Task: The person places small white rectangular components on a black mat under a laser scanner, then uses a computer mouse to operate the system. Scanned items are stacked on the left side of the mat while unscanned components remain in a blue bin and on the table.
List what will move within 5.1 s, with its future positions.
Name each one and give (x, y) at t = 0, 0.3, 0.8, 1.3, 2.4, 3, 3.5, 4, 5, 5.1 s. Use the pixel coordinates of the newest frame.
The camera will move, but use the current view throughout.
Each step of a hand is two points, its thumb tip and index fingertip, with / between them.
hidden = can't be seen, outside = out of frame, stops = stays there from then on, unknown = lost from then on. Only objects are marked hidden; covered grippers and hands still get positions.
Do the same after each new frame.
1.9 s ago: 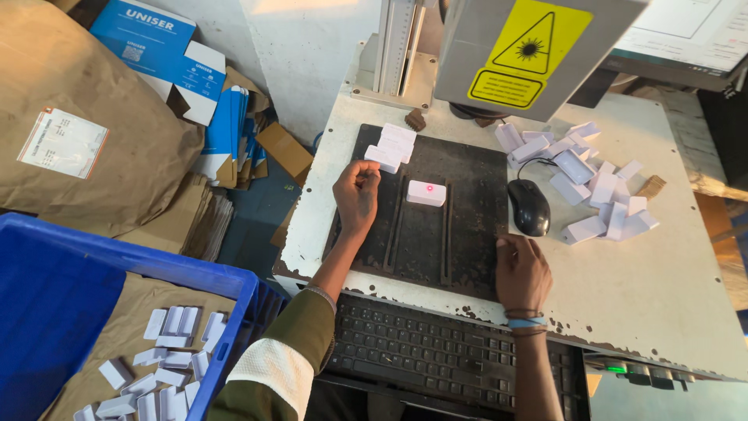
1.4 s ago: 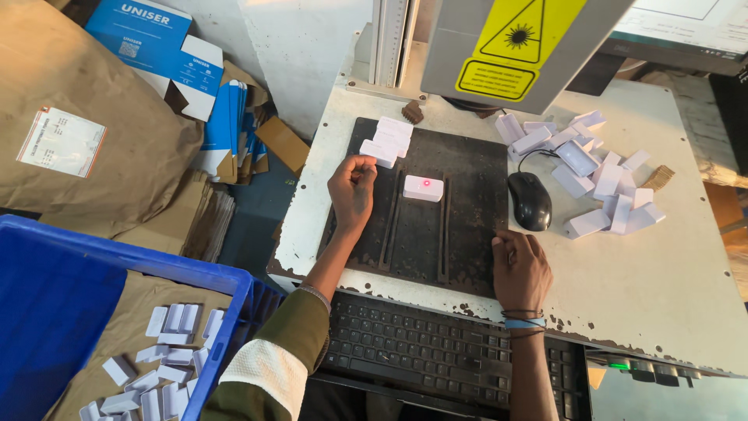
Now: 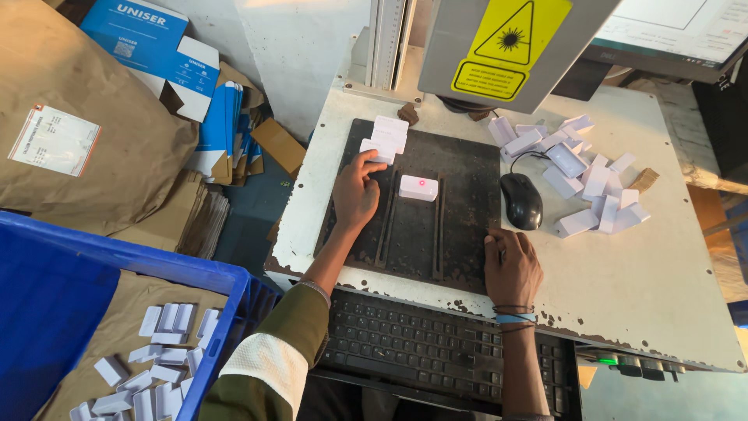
left hand: (370, 179)/(376, 151) (369, 172)/(380, 162) (368, 170)/(380, 165) (369, 170)/(381, 168) stops
right hand: (488, 238)/(492, 233) (489, 238)/(492, 233) (489, 238)/(494, 234) (490, 239)/(494, 235) (489, 239)/(492, 235) (489, 239)/(492, 234) (489, 239)/(492, 235) (488, 240)/(492, 236) (459, 196)/(460, 194) (457, 199)/(458, 197)

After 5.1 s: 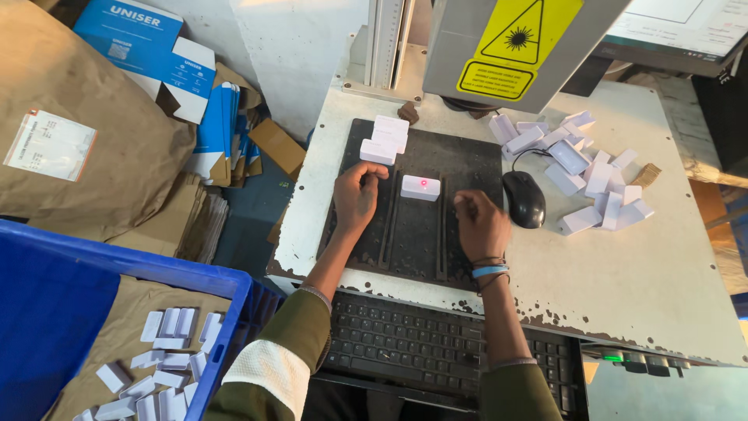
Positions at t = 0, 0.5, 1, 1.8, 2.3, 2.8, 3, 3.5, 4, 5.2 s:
right hand: (458, 197)/(460, 195) (460, 199)/(461, 197) (460, 199)/(461, 197) (460, 199)/(461, 198) (459, 200)/(460, 199) (459, 201)/(460, 199) (460, 201)/(460, 199) (460, 202)/(460, 200) (460, 202)/(460, 200) (563, 221)/(582, 226)

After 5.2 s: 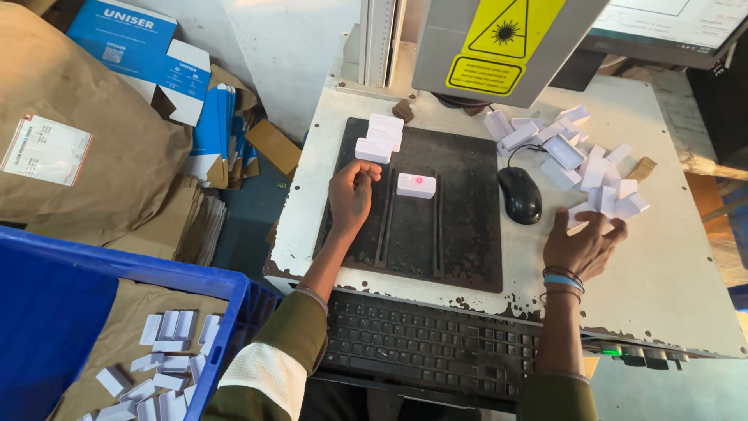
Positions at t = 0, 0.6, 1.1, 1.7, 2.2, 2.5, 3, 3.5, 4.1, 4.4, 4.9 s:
white rectangular plastic case: (416, 186) (416, 186) (416, 186) (358, 164) stops
white rectangular plastic case: (577, 214) (572, 211) (582, 213) (418, 190) stops
left hand: (366, 170)/(376, 169) (364, 172)/(376, 169) (410, 197)/(407, 165) (350, 173)/(353, 155) (398, 196)/(397, 163) (400, 199)/(402, 169) (401, 198)/(402, 169) (402, 197)/(402, 164) (354, 165)/(368, 164) stops
right hand: (560, 215)/(579, 220) (565, 225)/(582, 220) (557, 214)/(585, 212) (422, 200)/(430, 181) (424, 203)/(433, 176) (428, 201)/(434, 175) (428, 203)/(434, 176) (429, 203)/(435, 175) (470, 353)/(479, 350) (458, 358)/(468, 353) (459, 352)/(464, 342)

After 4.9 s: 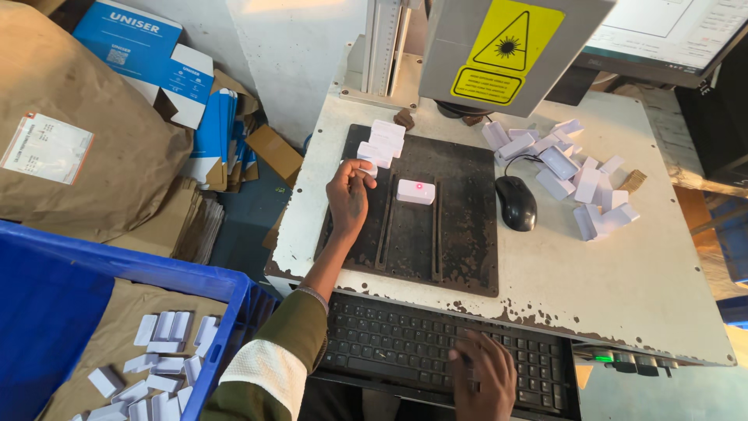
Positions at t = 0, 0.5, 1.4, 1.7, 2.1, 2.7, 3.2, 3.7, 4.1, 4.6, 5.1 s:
white rectangular plastic case: (363, 170) (363, 170) (358, 168) (353, 168) (353, 163) (373, 168) (373, 157) (369, 150) stops
left hand: (354, 171)/(369, 168) (355, 168)/(370, 170) (348, 171)/(351, 161) (338, 178)/(332, 159) (346, 178)/(338, 154) (348, 176)/(356, 165) (361, 180)/(365, 161) (361, 179)/(361, 157) (359, 176)/(365, 167) stops
right hand: (455, 356)/(460, 346) (465, 405)/(477, 372) (474, 337)/(469, 331) (501, 239)/(492, 232) (493, 244)/(484, 235) stops

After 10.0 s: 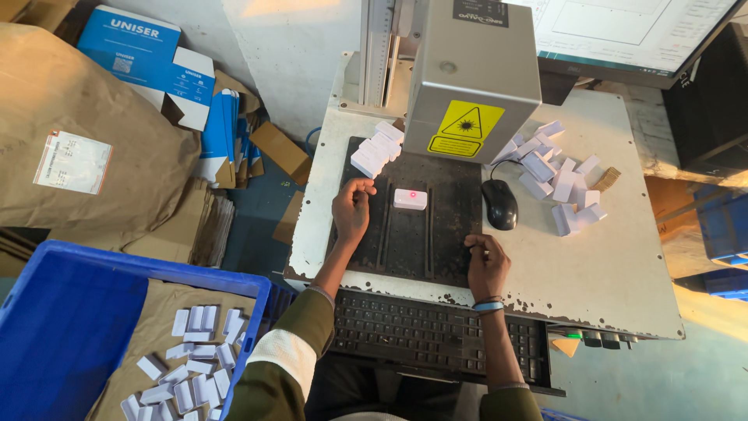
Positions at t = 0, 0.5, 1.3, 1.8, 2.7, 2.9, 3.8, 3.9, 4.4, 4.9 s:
white rectangular plastic case: (410, 199) (410, 199) (410, 199) (410, 199) (410, 199) (410, 199) (409, 198) (410, 194) (410, 164) hidden
left hand: (364, 189)/(370, 182) (363, 191)/(370, 183) (372, 192)/(376, 181) (375, 194)/(377, 181) (374, 192)/(376, 188) (392, 200)/(385, 200) (399, 209)/(402, 181) (400, 199)/(406, 176) (404, 179)/(407, 171) (388, 184)/(391, 177)
right hand: (480, 244)/(470, 238) (482, 245)/(470, 238) (480, 245)/(471, 238) (480, 245)/(471, 237) (480, 245)/(470, 238) (480, 246)/(470, 238) (479, 246)/(469, 239) (479, 245)/(469, 238) (482, 244)/(475, 237) (556, 223)/(578, 223)

